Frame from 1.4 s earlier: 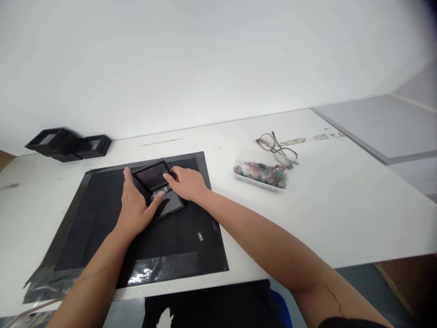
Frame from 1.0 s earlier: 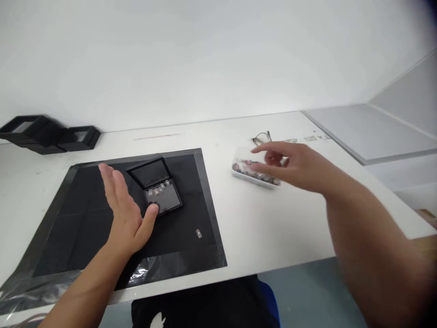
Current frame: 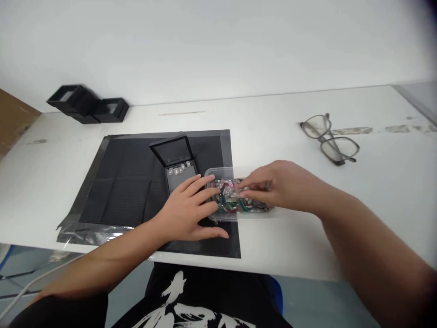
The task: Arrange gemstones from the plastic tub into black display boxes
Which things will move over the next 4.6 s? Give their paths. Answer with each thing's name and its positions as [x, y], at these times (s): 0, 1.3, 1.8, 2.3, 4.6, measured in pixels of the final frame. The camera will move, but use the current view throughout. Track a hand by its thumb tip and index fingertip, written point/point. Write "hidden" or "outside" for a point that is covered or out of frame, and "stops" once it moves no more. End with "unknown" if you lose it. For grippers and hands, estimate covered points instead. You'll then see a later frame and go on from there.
clear plastic tub of gemstones: [238, 195] [228, 210] stops
pale translucent gemstone: hidden [236, 203] [224, 207] [228, 203] hidden
left hand: [226, 240]/[212, 211] [228, 234]/[226, 188] [223, 215]/[221, 206] [218, 207]/[217, 190] [172, 198]/[177, 175]
right hand: [241, 194]/[237, 192] [239, 207]/[247, 214] [227, 214]/[232, 218] [232, 210]/[239, 214] [186, 257]/[179, 213]

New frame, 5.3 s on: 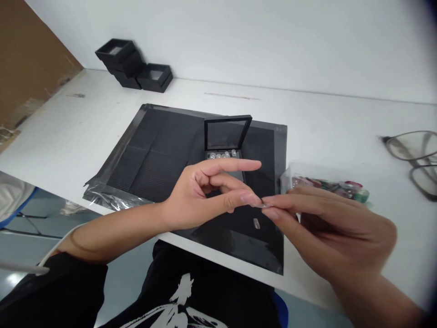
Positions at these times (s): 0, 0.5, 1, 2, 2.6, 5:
pale translucent gemstone: [262, 204] [353, 215] [385, 187] [340, 187] [331, 189] hidden
left hand: [252, 201]/[265, 164] [244, 186]/[247, 152] [227, 167]/[227, 161] [216, 177]/[198, 166] [212, 176]/[220, 165] [218, 176]/[212, 159]
right hand: [264, 209]/[263, 205] [349, 211]/[336, 222] [366, 183]/[376, 191] [331, 187]/[341, 189] [322, 190]/[333, 188] [350, 180]/[355, 176]

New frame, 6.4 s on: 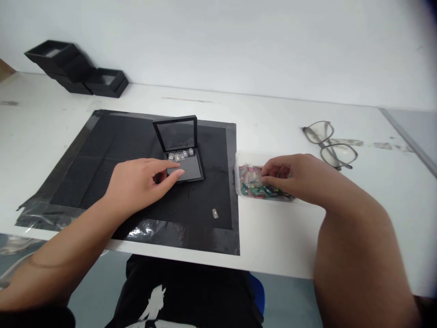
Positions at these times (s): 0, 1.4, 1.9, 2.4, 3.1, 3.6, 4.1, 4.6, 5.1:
pale translucent gemstone: hidden [302, 185] [282, 208] [205, 213] [195, 223] [180, 169] [181, 169] [182, 169] hidden
left hand: [181, 172]/[177, 167] [180, 175]/[179, 174] [180, 177]/[180, 179] [194, 223]/[191, 217] [195, 231]/[204, 214] [183, 174]/[178, 164] [180, 177]/[182, 168] [179, 172]/[180, 165] [181, 172]/[180, 167]
right hand: [262, 179]/[264, 181] [288, 184]/[282, 177] [271, 208]/[252, 209] [208, 207]/[193, 215] [193, 218]/[190, 232] [194, 213]/[188, 213] [197, 210]/[190, 211] [197, 213]/[191, 208] [198, 217]/[194, 211]

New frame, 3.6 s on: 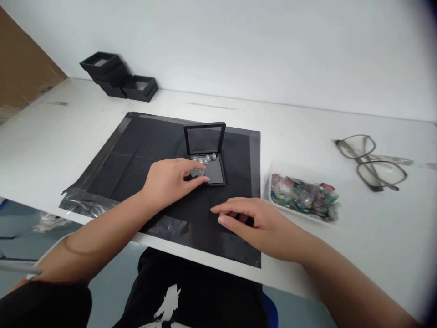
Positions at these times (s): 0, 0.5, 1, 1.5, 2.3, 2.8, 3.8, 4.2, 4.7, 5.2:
left hand: [206, 177]/[201, 167] [203, 180]/[204, 171] [202, 175]/[202, 168] [205, 175]/[202, 170] [210, 179]/[204, 157] [198, 172]/[194, 166] [197, 173]/[197, 156] [198, 174]/[197, 156] [200, 178]/[202, 164] [201, 178]/[199, 163]
right hand: [219, 217]/[210, 216] [222, 214]/[212, 214] [221, 217]/[212, 212] [222, 221]/[215, 215] [224, 220]/[215, 214] [223, 219]/[215, 213] [204, 177]/[206, 162] [207, 182]/[207, 167] stops

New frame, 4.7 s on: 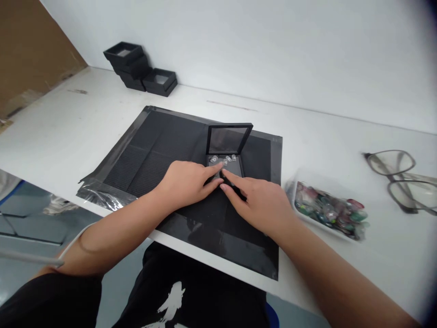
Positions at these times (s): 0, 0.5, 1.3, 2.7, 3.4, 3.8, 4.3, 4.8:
left hand: [219, 179]/[220, 165] [219, 179]/[217, 164] [218, 174]/[216, 167] [218, 175]/[214, 164] [217, 168]/[208, 166] [215, 167]/[207, 161] [217, 172]/[213, 158] [216, 172]/[209, 159]
right hand: [227, 185]/[222, 171] [227, 184]/[223, 171] [229, 175]/[222, 167] [221, 175]/[220, 164] [223, 175]/[221, 162] [226, 179]/[230, 165] [221, 180]/[226, 164] [219, 177]/[225, 161]

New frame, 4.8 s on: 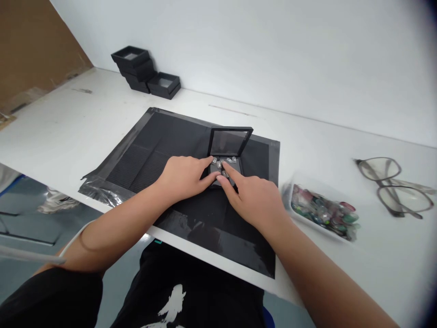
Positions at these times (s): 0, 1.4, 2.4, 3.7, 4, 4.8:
left hand: [217, 173]/[210, 161] [220, 177]/[218, 158] [218, 176]/[215, 153] [231, 195]/[236, 181] [226, 190]/[229, 179] [223, 185]/[233, 166]
right hand: [220, 178]/[226, 163] [222, 168]/[227, 156] [226, 168]/[231, 159] [379, 175]/[366, 178] [379, 174]/[364, 179] [311, 198]/[307, 191]

